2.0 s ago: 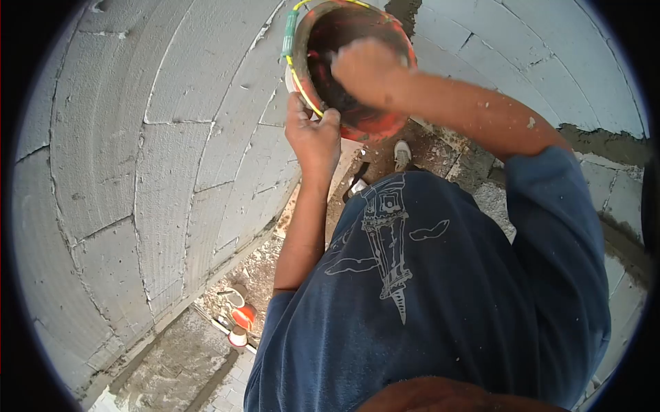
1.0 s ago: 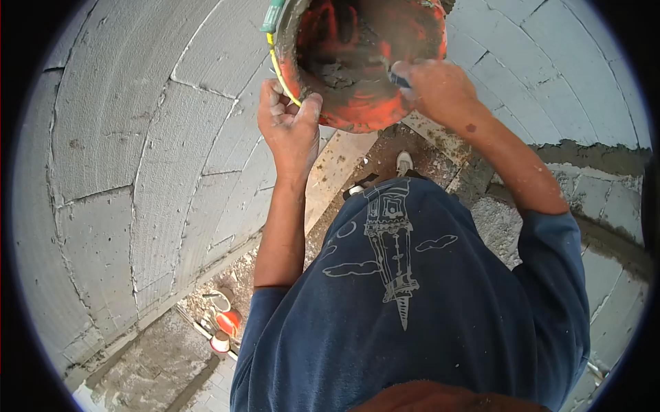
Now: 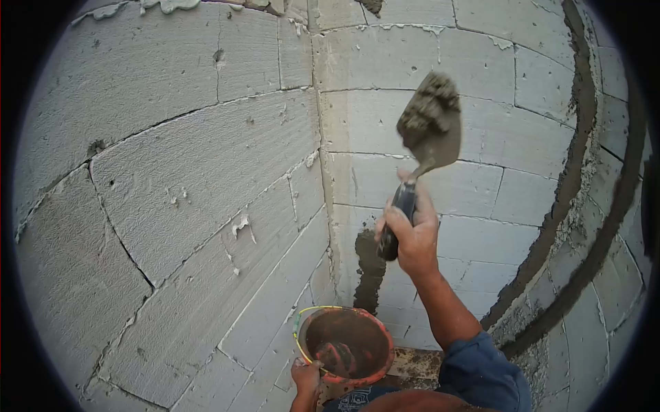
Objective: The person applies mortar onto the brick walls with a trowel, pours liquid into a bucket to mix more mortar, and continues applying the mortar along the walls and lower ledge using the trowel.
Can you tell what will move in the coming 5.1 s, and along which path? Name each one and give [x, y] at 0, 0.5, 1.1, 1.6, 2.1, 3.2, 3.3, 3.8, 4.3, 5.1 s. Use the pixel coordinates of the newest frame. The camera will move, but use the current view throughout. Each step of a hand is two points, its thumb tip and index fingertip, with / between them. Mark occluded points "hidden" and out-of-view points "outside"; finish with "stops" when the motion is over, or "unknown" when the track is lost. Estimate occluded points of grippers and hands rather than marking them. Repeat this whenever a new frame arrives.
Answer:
orange mortar bucket with yellow handle: [345, 344] [335, 333] [332, 318] [361, 301] [357, 315] [350, 324] [347, 333] [333, 378] outside hidden
steel trowel with dark handle: [425, 144] outside [369, 18] [376, 6] [385, 19] [444, 236] [445, 254] [436, 400] [413, 367] outside
left hand: [320, 362]/[312, 359] [309, 348]/[304, 341] [304, 326]/[303, 324] [330, 309]/[330, 309] [327, 325]/[324, 322] [325, 338]/[321, 334] [322, 347]/[317, 345] [318, 397]/[317, 397] outside unknown
right hand: [392, 210]/[400, 178] [372, 29]/[385, 17] [374, 45]/[382, 44] [386, 14]/[394, 22] [400, 37]/[407, 36] [427, 151]/[436, 151] [435, 260]/[444, 260] [436, 409]/outside [418, 376]/[425, 375] outside

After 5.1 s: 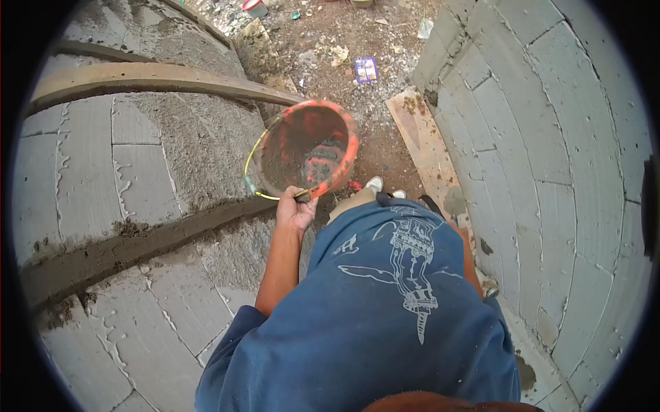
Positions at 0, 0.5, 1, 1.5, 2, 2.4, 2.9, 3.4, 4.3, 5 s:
orange mortar bucket with yellow handle: [305, 150] [363, 104] [336, 40] [263, 14] [259, 11] [283, 3] outside outside outside outside
steel trowel with dark handle: [455, 204] [442, 122] [422, 57] [402, 13] outside outside outside outside outside outside
left hand: [299, 188]/[304, 184] [347, 138]/[347, 133] [325, 49]/[325, 49] [262, 15]/[261, 16] outside outside outside outside outside outside
right hand: [450, 220]/[452, 231] [468, 219]/[465, 231] [452, 131]/[455, 144] [403, 20]/[411, 27] outside outside outside outside outside outside

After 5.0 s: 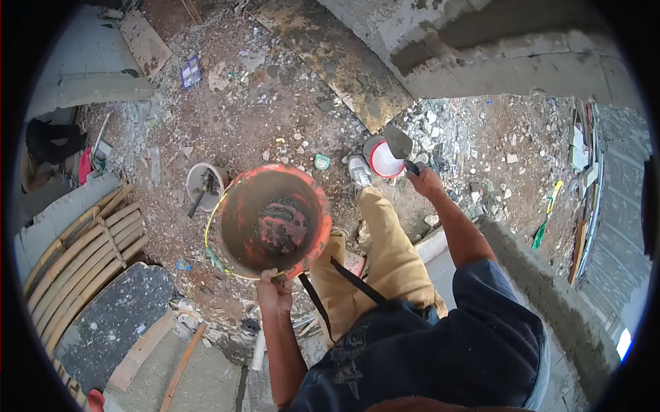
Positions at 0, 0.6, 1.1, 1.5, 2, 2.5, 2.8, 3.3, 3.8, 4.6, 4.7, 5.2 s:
orange mortar bucket with yellow handle: [273, 221] [320, 181] [321, 171] [326, 169] [326, 167] [326, 141] [327, 120] [328, 131] [310, 138] stops
steel trowel with dark handle: [400, 146] [354, 93] [364, 72] [335, 108] [368, 110] [386, 85] [361, 106] [413, 127] [414, 137] [384, 126] [376, 124] [368, 122]
white pail with red rim: [385, 158] [385, 158] [385, 158] [385, 158] [385, 158] [385, 158] [385, 158] [385, 158] [386, 157] [368, 157] [363, 158] [355, 158]
left hand: [273, 269]/[272, 263] [318, 208]/[316, 205] [321, 197]/[317, 194] [324, 195]/[320, 193] [323, 191]/[321, 188] [319, 161]/[315, 159] [321, 139]/[313, 134] [316, 146]/[312, 144] [365, 168]/[355, 162] [346, 165]/[349, 164] [340, 167]/[343, 167] [332, 168]/[336, 169]
right hand: [406, 173]/[413, 168] [364, 113]/[367, 102] [368, 87]/[371, 84] [354, 119]/[353, 110] [384, 119]/[385, 117] [382, 88]/[388, 85] [378, 126]/[382, 117] [418, 152]/[424, 152] [404, 160]/[408, 158] [391, 155]/[393, 152] [384, 153]/[387, 149] [378, 154]/[382, 150]

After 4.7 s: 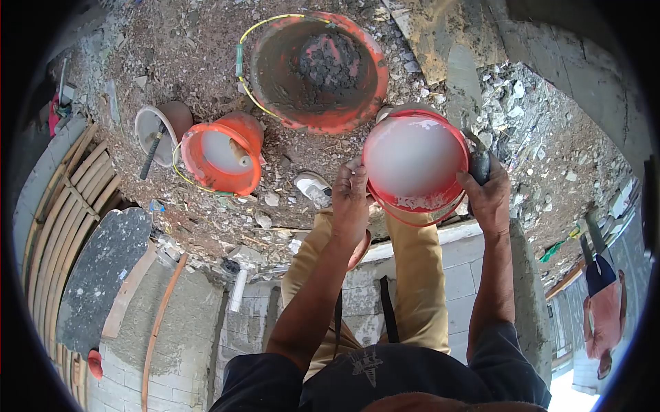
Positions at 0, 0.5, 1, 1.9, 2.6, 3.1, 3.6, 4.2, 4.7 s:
orange mortar bucket with yellow handle: [318, 73] [318, 73] [318, 73] [318, 73] [351, 84] [65, 275] hidden hidden hidden
steel trowel with dark handle: [466, 98] [453, 89] [500, 127] [618, 81] [464, 250] [569, 143] [562, 69] hidden hidden
white pail with red rim: [416, 160] [399, 160] [453, 147] [451, 140] stops
left hand: [364, 168]/[369, 159] [346, 168]/[353, 165] [427, 143]/[423, 143] [241, 108]/[249, 106] [317, 119]/[315, 114] [112, 344]/[114, 341] unknown
right hand: [462, 172]/[468, 161] [453, 172]/[460, 163] [477, 169]/[481, 163] [593, 124]/[593, 123] [462, 281]/[465, 284] [552, 206]/[549, 213] [550, 129]/[546, 138] unknown

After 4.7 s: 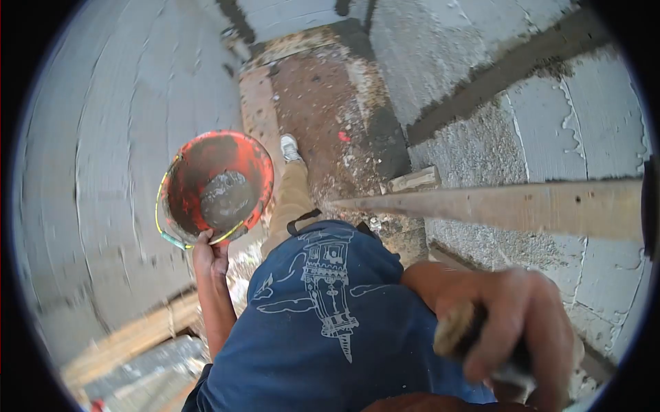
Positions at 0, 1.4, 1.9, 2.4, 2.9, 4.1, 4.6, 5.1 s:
orange mortar bucket with yellow handle: [219, 188] [346, 91] [335, 86] [343, 91] [341, 90] [349, 94] [360, 100] [355, 98]
steel trowel with dark handle: [485, 345] [431, 201] [426, 234] [413, 206] [407, 184] [379, 166] [390, 144] [403, 181]
wooden plastering float: [415, 180] [419, 185] [419, 214] stops
left hand: [208, 230]/[211, 228] [330, 79]/[332, 80] [336, 64]/[333, 70] [346, 64]/[345, 68] [346, 65]/[342, 65] [351, 67]/[353, 71] [361, 73]/[362, 77] [351, 72]/[354, 77]
right hand: [514, 361]/[539, 373] [415, 182]/[417, 193] [419, 217]/[415, 224] [405, 195]/[404, 201] [390, 180]/[400, 185] [371, 162]/[372, 164] [373, 144]/[378, 147] [393, 179]/[394, 182]

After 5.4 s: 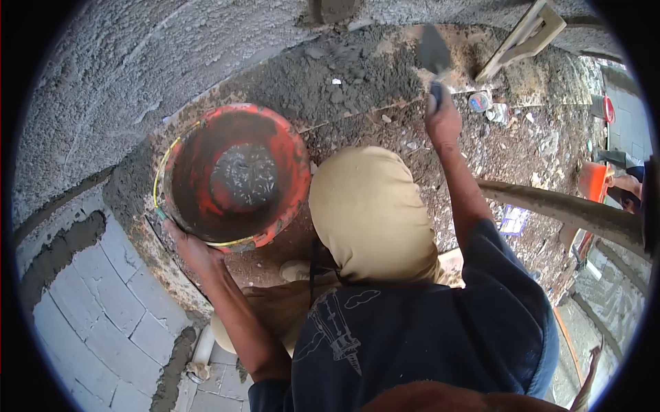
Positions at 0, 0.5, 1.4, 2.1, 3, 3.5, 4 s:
steel trowel with dark handle: [434, 57] [361, 81] [414, 58] [328, 128] [269, 113] [317, 122] [279, 71]
left hand: [165, 222]/[179, 205] [169, 213]/[180, 188] [165, 223]/[177, 202] [165, 224]/[177, 204] [167, 204]/[181, 183] [163, 225]/[176, 206] [166, 221]/[178, 199]
right hand: [430, 95]/[439, 84] [364, 104]/[367, 96] [402, 95]/[414, 81] [353, 137]/[353, 133] [329, 123]/[327, 102] [347, 120]/[348, 113] [315, 83]/[317, 69]

